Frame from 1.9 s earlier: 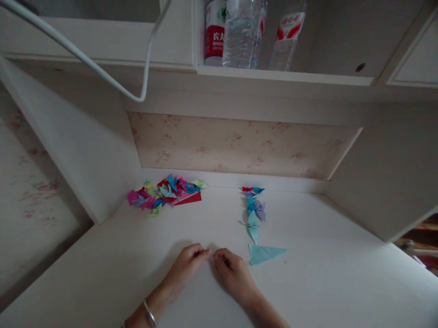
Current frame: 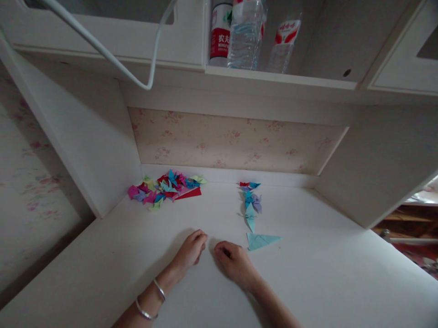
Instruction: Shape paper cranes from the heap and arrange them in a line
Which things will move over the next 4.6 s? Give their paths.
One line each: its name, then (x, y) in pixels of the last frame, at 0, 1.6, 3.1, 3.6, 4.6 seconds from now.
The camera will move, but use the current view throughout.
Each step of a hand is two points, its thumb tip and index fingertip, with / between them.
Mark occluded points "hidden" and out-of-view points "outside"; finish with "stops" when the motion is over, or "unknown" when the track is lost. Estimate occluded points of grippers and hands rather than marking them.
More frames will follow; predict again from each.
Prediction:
pale green paper crane: (198, 179) hidden (220, 239) (218, 244) (216, 240)
left hand: (208, 237)/(204, 244) (210, 232)/(200, 243) (219, 241)/(222, 249) (219, 245)/(225, 244) (218, 244)/(220, 239)

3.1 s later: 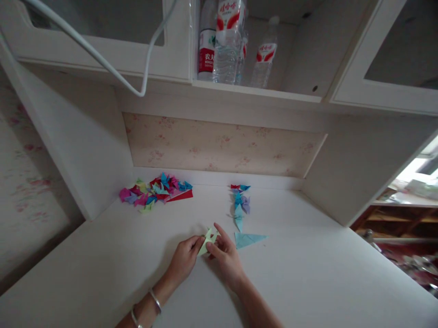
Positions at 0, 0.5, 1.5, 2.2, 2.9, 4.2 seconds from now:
left hand: (206, 239)/(209, 247) (206, 242)/(212, 243) (205, 242)/(208, 238) (204, 242)/(209, 248) (205, 242)/(212, 246) (203, 239)/(210, 237)
right hand: (210, 244)/(214, 225) (211, 243)/(209, 238) (209, 241)/(205, 234) (207, 241)/(203, 241) (207, 242)/(202, 240) (217, 231)/(212, 233)

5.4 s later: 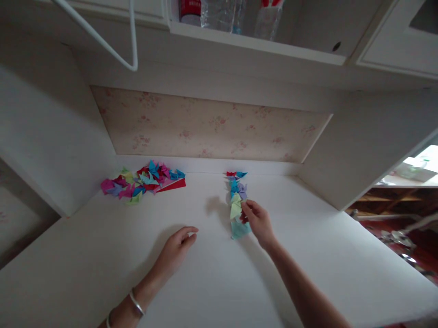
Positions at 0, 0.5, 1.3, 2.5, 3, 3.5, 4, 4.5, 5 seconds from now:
pale green paper crane: (236, 207) (247, 208) stops
light blue paper crane: (147, 179) (147, 179) (147, 179) (147, 179) (150, 174) (204, 223) (206, 235) (202, 237) (206, 233)
right hand: (242, 205)/(239, 207) (252, 204)/(249, 205) (253, 207)/(250, 204) (197, 252)/(192, 259) (197, 250)/(194, 254) (219, 226)/(212, 218) (212, 234)/(205, 234) (209, 237)/(205, 241) (215, 229)/(210, 232)

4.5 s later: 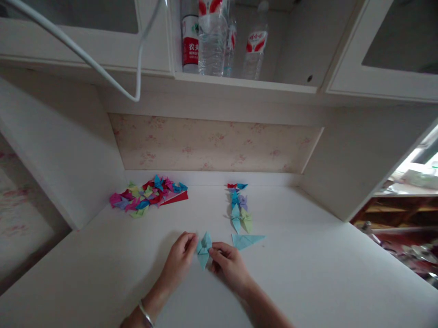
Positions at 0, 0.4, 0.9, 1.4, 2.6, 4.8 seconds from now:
light blue paper crane: (204, 250) (209, 244) (250, 198) (256, 202) hidden (251, 204)
left hand: (198, 237)/(199, 245) (207, 233)/(207, 239) (250, 189)/(249, 193) (255, 195)/(254, 198) unknown
right hand: (209, 248)/(206, 252) (215, 240)/(211, 244) (221, 232)/(211, 242) (212, 237)/(207, 249) (212, 239)/(205, 254) (157, 176)/(155, 175)

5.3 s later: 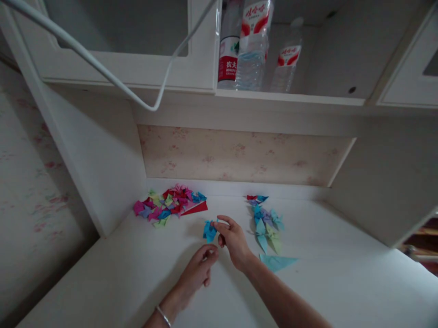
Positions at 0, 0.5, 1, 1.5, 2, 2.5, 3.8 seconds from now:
bright blue paper crane: (209, 231) (218, 257) (221, 256) (222, 256) (221, 258) (261, 254) (286, 238)
left hand: (218, 252)/(218, 253) (223, 259)/(222, 264) (222, 259)/(221, 267) (223, 263)/(223, 267) (224, 263)/(224, 264) (224, 264)/(221, 256) (223, 261)/(220, 259)
right hand: (216, 223)/(216, 218) (221, 256)/(218, 249) (222, 256)/(218, 251) (223, 255)/(218, 256) (223, 255)/(220, 255) (263, 254)/(261, 260) (290, 239)/(289, 242)

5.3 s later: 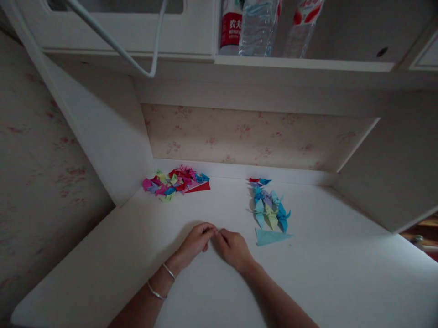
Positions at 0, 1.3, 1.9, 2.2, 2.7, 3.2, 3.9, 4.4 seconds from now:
red paper crane: (181, 187) (186, 185) (232, 222) (228, 226) (226, 225) stops
left hand: (218, 230)/(218, 234) (182, 187)/(183, 185) (221, 223)/(222, 218) (219, 227)/(221, 223) stops
right hand: (218, 236)/(219, 244) (218, 241)/(220, 252) (235, 222)/(229, 220) (236, 223)/(229, 221) (236, 224)/(231, 227) (236, 224)/(231, 227) (235, 224)/(231, 225) (234, 224)/(232, 228)

